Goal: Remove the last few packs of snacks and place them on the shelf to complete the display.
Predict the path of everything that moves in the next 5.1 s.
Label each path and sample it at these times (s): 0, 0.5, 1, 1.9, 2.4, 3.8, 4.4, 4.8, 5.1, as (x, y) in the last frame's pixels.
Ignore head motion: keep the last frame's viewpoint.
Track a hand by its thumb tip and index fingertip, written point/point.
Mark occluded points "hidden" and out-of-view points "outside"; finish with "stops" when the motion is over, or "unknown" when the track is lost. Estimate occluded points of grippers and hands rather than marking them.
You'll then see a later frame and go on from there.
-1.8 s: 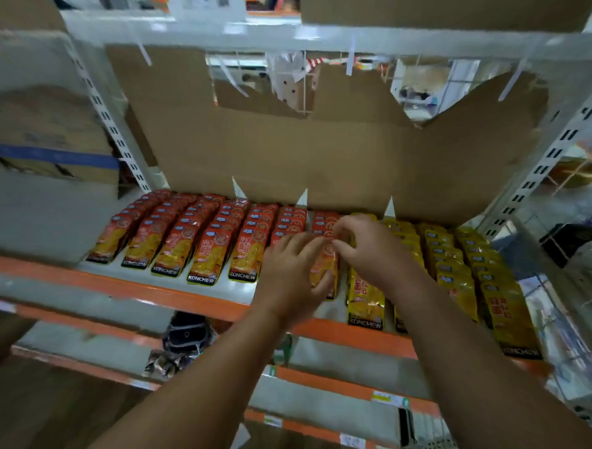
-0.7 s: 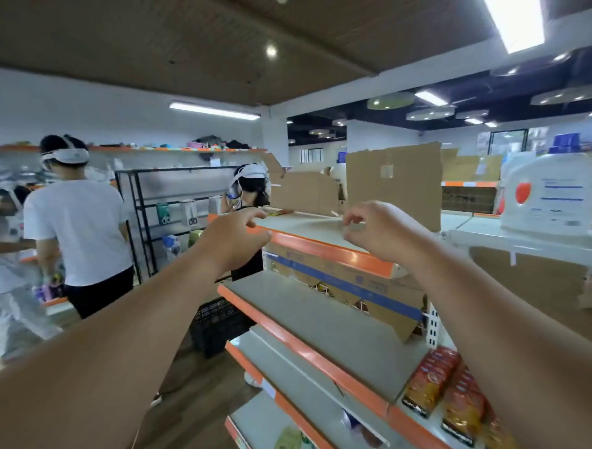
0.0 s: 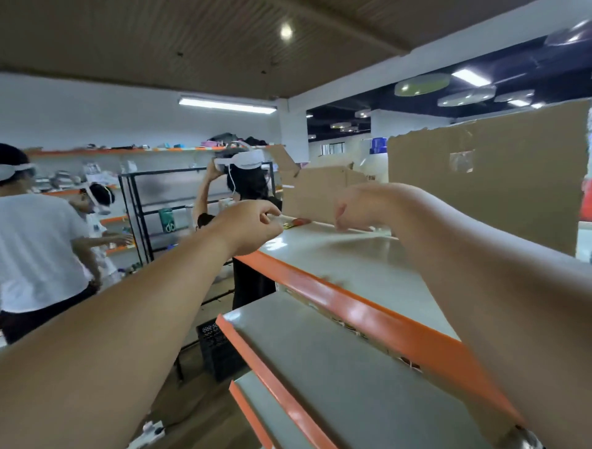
red and yellow snack pack: (294, 223) (294, 223) (289, 223) (240, 237) (263, 232) hidden hidden hidden hidden
left hand: (280, 225)/(281, 214) (282, 226)/(287, 220) (285, 223)/(285, 220) (246, 233)/(241, 234) (266, 231)/(266, 224) unknown
right hand: (338, 226)/(342, 217) (324, 217)/(329, 217) (298, 221)/(305, 223) (276, 230)/(283, 228) (279, 234)/(294, 232) unknown

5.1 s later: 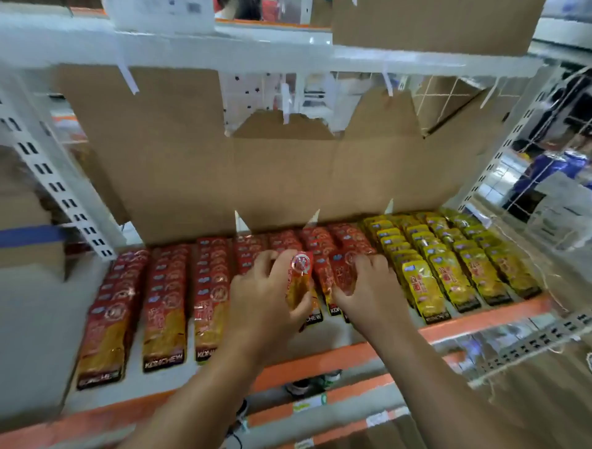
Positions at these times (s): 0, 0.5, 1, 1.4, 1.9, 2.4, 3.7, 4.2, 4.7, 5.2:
red and yellow snack pack: (298, 280) (309, 299) (308, 301) (307, 300) (309, 301) (302, 285) stops
red and yellow snack pack: (345, 275) (345, 289) (338, 291) (334, 290) (333, 291) (332, 282) stops
left hand: (308, 293)/(292, 253) (321, 304)/(299, 280) (322, 302)/(297, 282) (320, 305)/(296, 284) (321, 301)/(296, 284) (301, 306)/(287, 288) (119, 366)/(117, 342) stops
right hand: (332, 287)/(354, 265) (340, 296)/(348, 269) (328, 296)/(340, 264) (324, 293)/(337, 263) (323, 293)/(335, 264) (320, 278)/(332, 263) (127, 253)/(130, 259) (132, 255)/(133, 261) (131, 261)/(133, 267) (127, 261)/(130, 268)

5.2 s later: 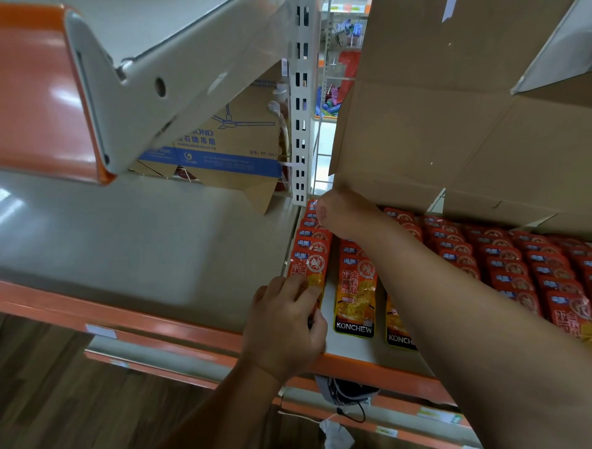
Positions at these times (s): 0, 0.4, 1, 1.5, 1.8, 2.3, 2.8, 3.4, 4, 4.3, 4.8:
left hand: (317, 313)/(314, 292) (316, 312)/(314, 288) (372, 329)/(371, 302) (371, 329)/(369, 304) (372, 329)/(370, 305) (371, 330)/(369, 305) (372, 330)/(370, 306) (372, 330)/(370, 306) (370, 329)/(369, 305) (387, 334)/(390, 304) (421, 350)/(422, 321)
right hand: (323, 211)/(326, 219) (339, 205)/(340, 215) (370, 214)/(368, 221) (361, 221)/(362, 226) (361, 219)/(362, 225) (367, 211)/(367, 220) (365, 208)/(367, 215) (362, 207)/(361, 214) (374, 200)/(365, 199) (414, 211)/(406, 215) (411, 224)/(408, 228)

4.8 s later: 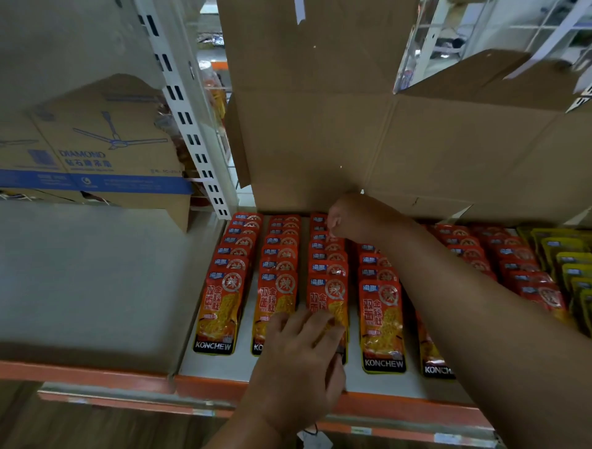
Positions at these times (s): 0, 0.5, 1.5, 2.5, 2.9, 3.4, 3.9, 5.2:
left hand: (338, 363)/(340, 331) (338, 363)/(340, 332) (339, 361)/(340, 331) (403, 378)/(400, 342) stops
right hand: (335, 229)/(333, 233) (334, 232)/(332, 233) (340, 256)/(336, 257) (388, 229)/(387, 237) (375, 239)/(377, 244) (376, 238)/(375, 244) (377, 245)/(375, 251) (385, 244)/(376, 253)

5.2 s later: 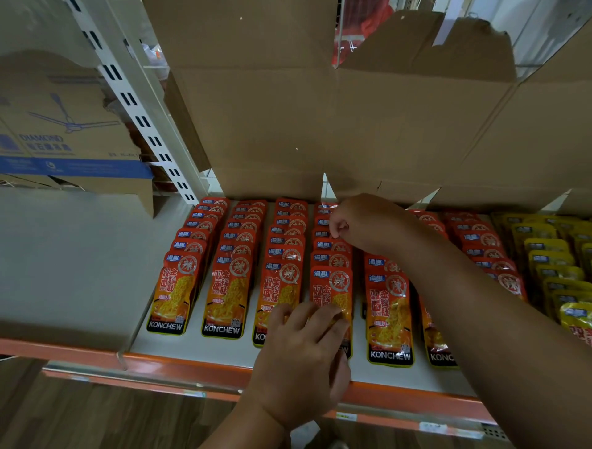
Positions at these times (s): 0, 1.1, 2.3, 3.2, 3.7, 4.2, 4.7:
left hand: (345, 359)/(345, 326) (346, 360)/(345, 326) (346, 358)/(345, 327) (419, 364)/(415, 325) (411, 363)/(403, 328) stops
right hand: (343, 228)/(335, 237) (346, 224)/(328, 229) (344, 240)/(335, 246) (410, 206)/(402, 216) (392, 198)/(388, 203) (394, 204)/(381, 207) (394, 206)/(378, 206)

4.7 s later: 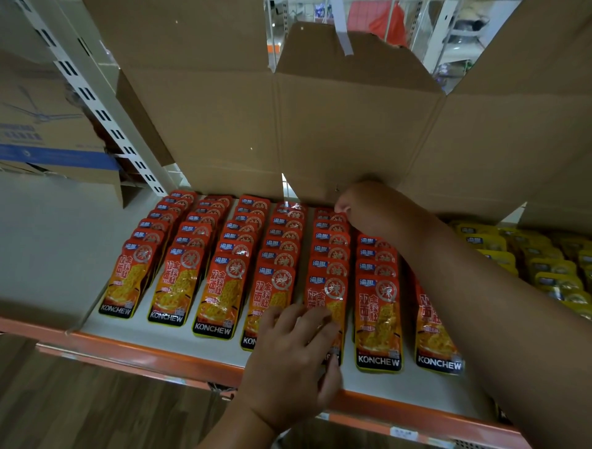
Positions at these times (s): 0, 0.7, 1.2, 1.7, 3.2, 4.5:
left hand: (337, 361)/(334, 330) (336, 362)/(335, 333) (382, 380)/(385, 341) (398, 379)/(396, 345) (397, 376)/(395, 350) (440, 389)/(447, 354)
right hand: (349, 209)/(336, 208) (355, 204)/(344, 202) (396, 216)/(387, 222) (391, 215)/(376, 215) (380, 232)/(377, 241) (453, 220)/(446, 230)

